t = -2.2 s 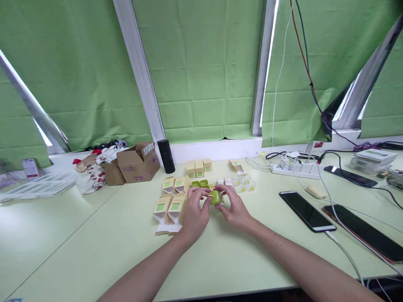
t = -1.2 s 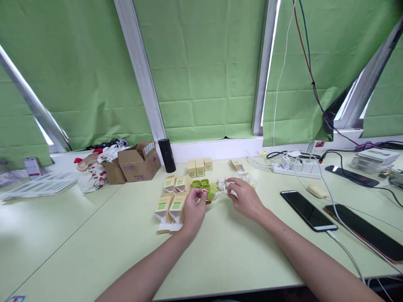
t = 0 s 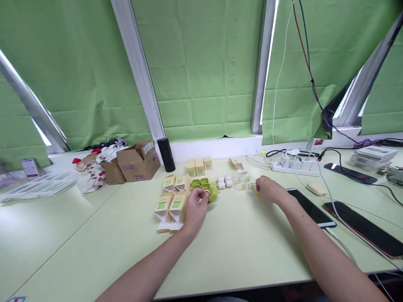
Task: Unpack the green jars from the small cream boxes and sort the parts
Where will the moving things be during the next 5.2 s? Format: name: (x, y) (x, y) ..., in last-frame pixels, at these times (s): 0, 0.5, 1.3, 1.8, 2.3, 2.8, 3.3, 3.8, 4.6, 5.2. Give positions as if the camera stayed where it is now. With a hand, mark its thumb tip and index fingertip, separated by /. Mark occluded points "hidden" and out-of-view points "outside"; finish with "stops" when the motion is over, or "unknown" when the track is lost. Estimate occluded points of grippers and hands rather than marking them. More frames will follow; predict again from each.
green plastic jar shell: (213, 194) (211, 196) (211, 196) (221, 188) (222, 187) (217, 191) (218, 195) stops
pinkish-white rounded insert: (217, 197) (217, 196) (215, 195) (226, 187) (227, 187) (223, 191) (218, 195) (219, 197) (218, 197) (216, 195)
left hand: (211, 190)/(207, 194) (210, 191)/(206, 195) (211, 195)/(211, 195) (211, 191)/(212, 203) (213, 192)/(211, 196) (213, 193)/(211, 188) (215, 194)/(215, 188) (216, 196)/(217, 191) (215, 197)/(219, 191) (216, 201)/(215, 190)
right hand: (265, 193)/(259, 192) (257, 184)/(246, 176) (221, 200)/(212, 192) (226, 184)/(223, 188) (226, 184)/(227, 186) (219, 196)/(224, 187) (219, 201)/(217, 191) (220, 201)/(213, 191) (221, 199)/(213, 192) (227, 199)/(215, 188)

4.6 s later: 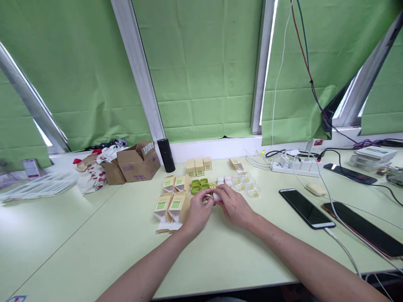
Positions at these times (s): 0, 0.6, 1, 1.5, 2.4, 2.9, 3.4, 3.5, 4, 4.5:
pinkish-white rounded insert: (217, 197) (215, 195) (217, 195) (218, 196) (218, 197) (217, 196) (219, 196) (220, 194) (219, 193) (230, 182)
right hand: (220, 199)/(211, 192) (225, 199)/(213, 189) (215, 200)/(217, 193) (218, 199)/(213, 190) (219, 200)/(214, 194) (219, 200)/(214, 193) (221, 200)/(214, 191) (222, 197)/(215, 190) (222, 195)/(217, 190) (231, 181)/(226, 180)

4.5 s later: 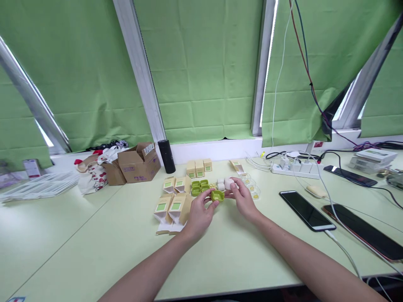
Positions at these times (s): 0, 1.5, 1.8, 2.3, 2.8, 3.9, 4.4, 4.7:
left hand: (218, 200)/(217, 190) (214, 197)/(210, 186) (213, 196)/(209, 185) (213, 197)/(209, 186) (213, 197)/(210, 186) (216, 199)/(211, 188) (221, 201)/(215, 195) (216, 197)/(211, 194)
right hand: (232, 183)/(227, 182) (225, 191)/(227, 182) (236, 188)/(233, 178) (237, 193)/(229, 189) (236, 192)/(229, 189) (220, 204)/(218, 189) stops

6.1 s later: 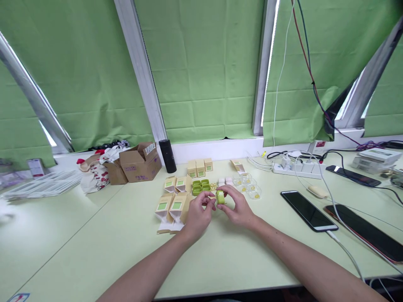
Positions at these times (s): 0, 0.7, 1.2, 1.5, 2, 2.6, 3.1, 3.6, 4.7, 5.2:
left hand: (215, 199)/(215, 198) (215, 200)/(214, 202) (216, 201)/(216, 204) (216, 199)/(216, 197) (215, 200)/(212, 188) (216, 201)/(216, 190) stops
right hand: (219, 204)/(216, 191) (219, 207)/(215, 194) (219, 208)/(215, 194) (217, 203)/(214, 190) (223, 200)/(219, 184) (224, 202)/(218, 190) (224, 198)/(218, 197) (224, 197)/(220, 201) stops

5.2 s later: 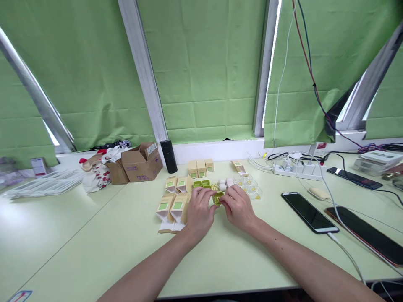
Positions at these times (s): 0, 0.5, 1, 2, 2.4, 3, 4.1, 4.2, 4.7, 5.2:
green plastic jar shell: (218, 199) (218, 198) (213, 193) (206, 187) (204, 186) (205, 185) (209, 195) stops
left hand: (215, 203)/(217, 193) (215, 203)/(217, 193) (211, 199)/(211, 188) (206, 193)/(202, 184) (206, 192)/(201, 182) (201, 186)/(206, 189) (203, 198)/(209, 206) (202, 200)/(208, 208) stops
right hand: (223, 198)/(221, 203) (223, 198)/(221, 203) (225, 197)/(222, 200) (219, 193)/(219, 194) (218, 198)/(217, 198) (213, 217)/(214, 219) stops

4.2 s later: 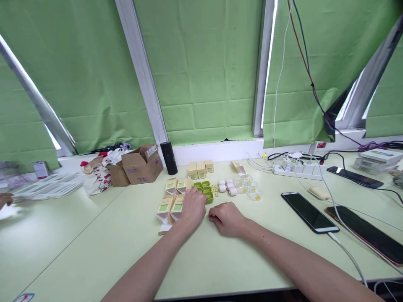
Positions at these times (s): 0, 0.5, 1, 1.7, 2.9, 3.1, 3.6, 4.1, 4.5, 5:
small cream box with green label: (209, 167) (209, 167) (209, 167) (209, 167) (209, 167) (216, 167) (221, 174) (219, 208) stops
left hand: (202, 201)/(208, 209) (203, 203)/(207, 210) (201, 203)/(206, 209) (200, 173)/(203, 171) (213, 172)/(213, 165) (215, 170)/(214, 163) (214, 178)/(214, 171) (215, 213)/(216, 196) (211, 213)/(211, 195) (207, 208)/(210, 197)
right hand: (214, 219)/(214, 221) (214, 218)/(214, 222) (215, 218)/(214, 222) (215, 219)/(215, 222) (214, 217)/(215, 220) (214, 218)/(215, 220) (231, 196)/(228, 198) (233, 205)/(232, 208) (227, 216)/(236, 216) (230, 207)/(232, 210)

